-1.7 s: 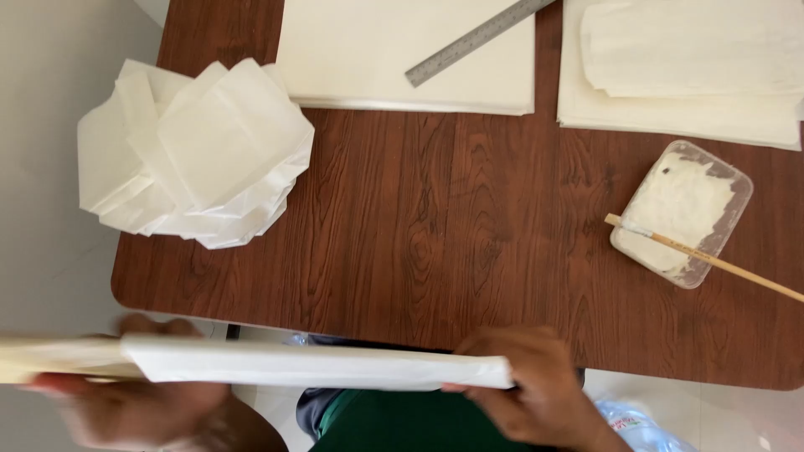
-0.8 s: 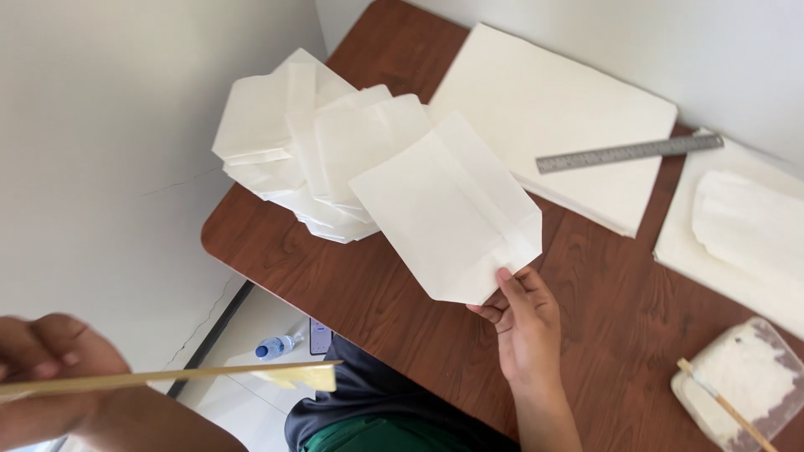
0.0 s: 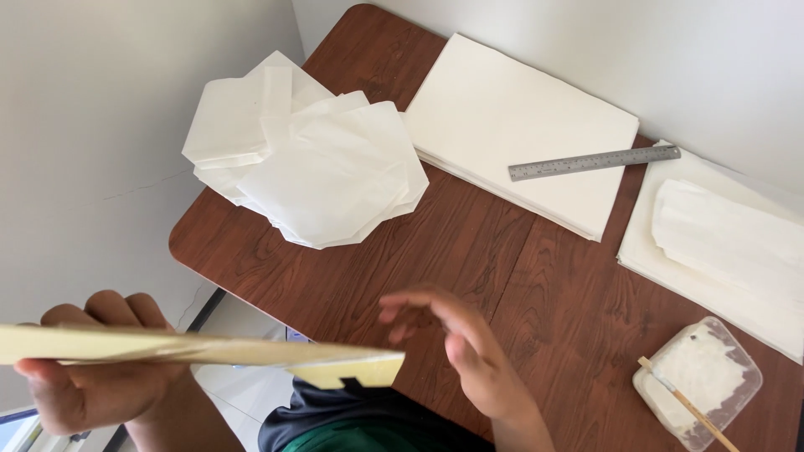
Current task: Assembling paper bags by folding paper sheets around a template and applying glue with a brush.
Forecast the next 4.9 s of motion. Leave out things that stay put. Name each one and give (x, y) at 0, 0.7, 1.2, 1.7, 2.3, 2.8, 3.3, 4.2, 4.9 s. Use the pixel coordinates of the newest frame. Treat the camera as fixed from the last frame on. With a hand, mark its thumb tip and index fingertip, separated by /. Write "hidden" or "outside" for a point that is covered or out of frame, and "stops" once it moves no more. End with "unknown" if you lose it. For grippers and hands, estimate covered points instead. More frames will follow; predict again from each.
yellow cardboard template: (138, 347) (544, 259) (558, 278) (555, 276) (550, 275) (610, 290) (612, 292) (609, 290) (598, 283)
white paper sheet: (521, 129) (521, 129) (521, 129) (544, 126) (550, 120) (617, 112) (429, 321) (445, 312) (442, 306)
metal ruler: (594, 162) (594, 162) (594, 162) (594, 162) (633, 153) (716, 163) (660, 158) stops
left hand: (29, 366)/(77, 351) (439, 205)/(455, 231) (493, 194)/(509, 169) (483, 167)/(486, 164) (515, 96)/(536, 92) (550, 72)/(551, 82) (360, 410)/(358, 398) (416, 401)/(442, 411) (432, 385)/(426, 393)
right hand: (457, 337)/(384, 307) (600, 391)/(585, 383) (575, 409)/(566, 394) (575, 410)/(564, 393) (572, 406)/(563, 393) (594, 427)/(593, 392) (604, 438)/(601, 393) (599, 441)/(603, 403) (599, 442)/(600, 400)

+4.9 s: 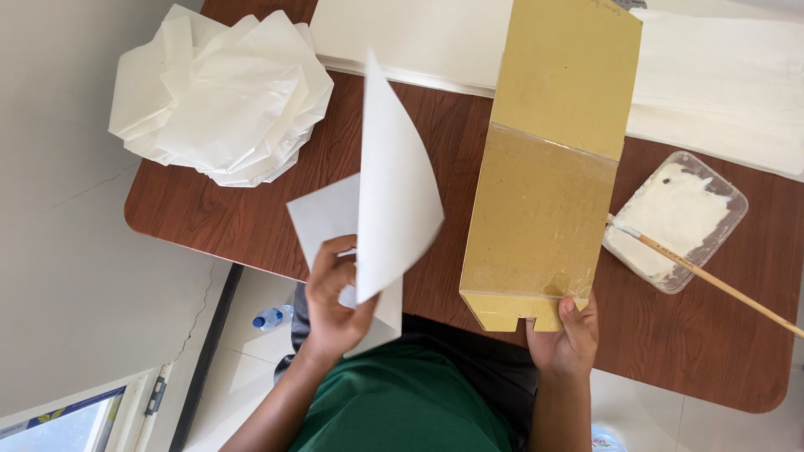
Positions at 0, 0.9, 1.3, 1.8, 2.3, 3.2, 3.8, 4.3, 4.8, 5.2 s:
yellow cardboard template: (554, 148) (577, 177) (524, 133) (491, 147) (486, 144) (473, 148) (467, 138) stops
white paper sheet: (383, 207) (415, 218) (409, 205) (392, 215) stops
left hand: (375, 277)/(371, 285) (442, 286)/(444, 273) (421, 264)/(426, 229) (373, 236)/(371, 213) (368, 223)/(370, 193) (370, 224)/(366, 192) (371, 226)/(363, 186) stops
right hand: (565, 299)/(567, 262) (580, 349)/(582, 312) (531, 260)/(530, 253) (465, 253)/(524, 218) (457, 261)/(460, 231) (455, 262)/(454, 235) (457, 261)/(457, 237) (456, 268)/(458, 239) stops

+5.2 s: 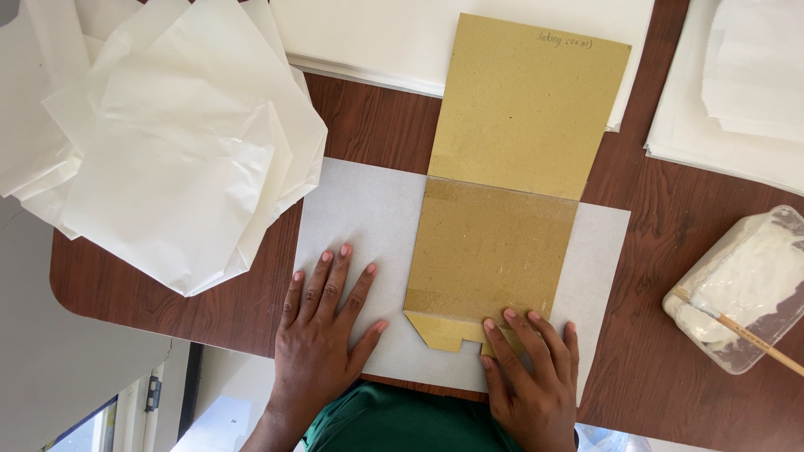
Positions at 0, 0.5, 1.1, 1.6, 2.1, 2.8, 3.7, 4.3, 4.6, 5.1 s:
white paper sheet: (400, 274) (400, 274) (400, 274) (395, 274) (388, 277) (482, 293) (484, 290) (479, 290) (484, 280) (478, 290)
left hand: (385, 321)/(373, 264) (385, 321)/(372, 265) (385, 321)/(372, 265) (339, 337)/(302, 304) (348, 365)/(343, 350) (462, 411)/(465, 391) (466, 354)/(493, 285) (481, 276)/(510, 245) (495, 258)/(530, 216) (505, 253)/(523, 210)
right hand: (488, 354)/(491, 324) (486, 354)/(490, 325) (486, 355)/(491, 325) (482, 361)/(492, 325) (481, 368)/(493, 330) (515, 370)/(508, 330) (512, 364)/(506, 325) (531, 363)/(519, 336) (442, 373)/(428, 338) (404, 439)/(374, 384)

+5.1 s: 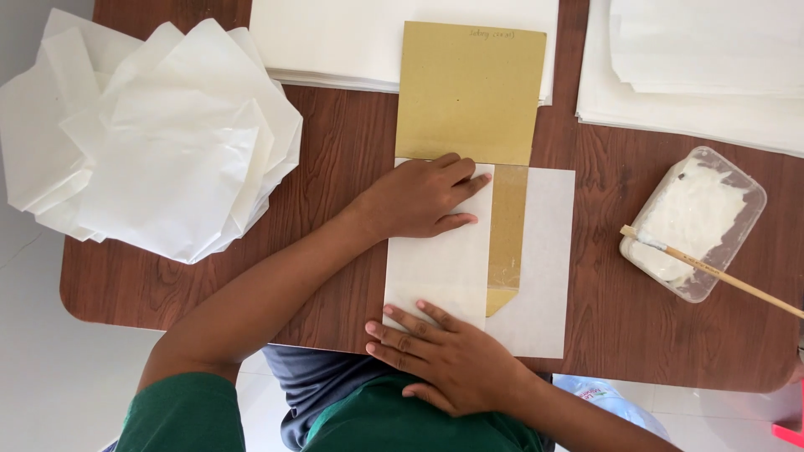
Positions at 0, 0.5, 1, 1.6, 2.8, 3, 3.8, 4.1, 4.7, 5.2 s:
left hand: (474, 217)/(483, 177) (479, 212)/(485, 169) (482, 215)/(495, 165) (479, 215)/(493, 183) (464, 183)/(475, 177) (461, 183)/(476, 173) (458, 181)/(470, 173) (456, 181)/(470, 175) (466, 194)/(459, 179) (460, 194)/(465, 176)
right hand: (400, 390)/(368, 342) (533, 293)/(561, 263) (526, 301)/(581, 261) (490, 318)/(489, 309) (455, 359)/(454, 286) (455, 391)/(448, 320) (487, 271)/(494, 208) (460, 382)/(457, 309) (471, 361)/(497, 342) (561, 349)/(572, 333)

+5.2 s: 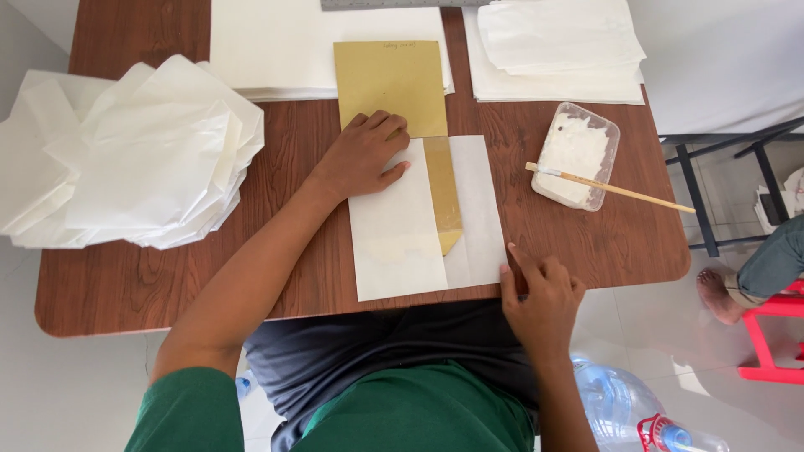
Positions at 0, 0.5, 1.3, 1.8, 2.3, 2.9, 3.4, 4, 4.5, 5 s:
wooden glue brush: (609, 188) (609, 188) (715, 89) (708, 125) (710, 127) (692, 124) (668, 122) (555, 116) (557, 130) (544, 89)
left hand: (401, 164)/(402, 150) (408, 166)/(400, 153) (411, 158)/(408, 147) (411, 154)/(413, 145) (419, 171)/(413, 144) (421, 223)/(414, 140) (418, 236)/(411, 140) (429, 254)/(412, 140) (431, 236)/(414, 152) (434, 241)/(427, 143)
right hand: (507, 265)/(512, 250) (677, 207)/(636, 200) (738, 71)/(701, 86) (688, 106)/(665, 119) (726, 108)/(697, 129) (735, 104)/(708, 123) (713, 127)/(695, 125) (588, 104)/(571, 109) (591, 100)/(576, 138) (607, 54)/(582, 76)

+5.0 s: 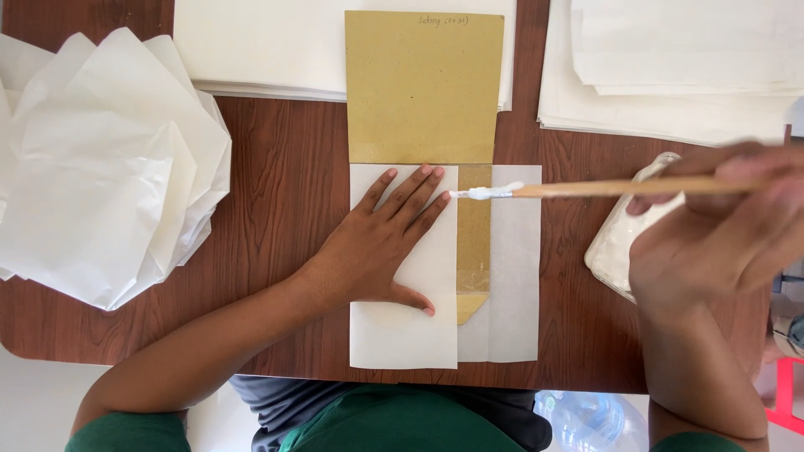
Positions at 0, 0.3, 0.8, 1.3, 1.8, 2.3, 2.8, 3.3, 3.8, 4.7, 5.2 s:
wooden glue brush: (641, 187) (630, 189) (638, 233) (611, 282) (520, 359) (579, 225) (547, 343) (575, 211) (546, 332) (555, 295) (555, 256)
left hand: (434, 317)/(449, 192) (434, 314)/(443, 188) (435, 314)/(450, 191) (432, 322)/(451, 192) (431, 325)/(447, 188) (430, 326)/(444, 183) (431, 325)/(444, 182) (431, 325)/(444, 182) (431, 324)/(439, 178) stops
right hand: (784, 190)/(715, 188) (776, 162)/(705, 170) (720, 234)/(661, 217) (629, 293)/(593, 273) (500, 359)/(499, 327) (557, 241)/(528, 243) (521, 338)/(523, 310) (559, 224)/(528, 233) (517, 316)/(518, 292) (530, 274)/(526, 274) (533, 264)/(512, 266)

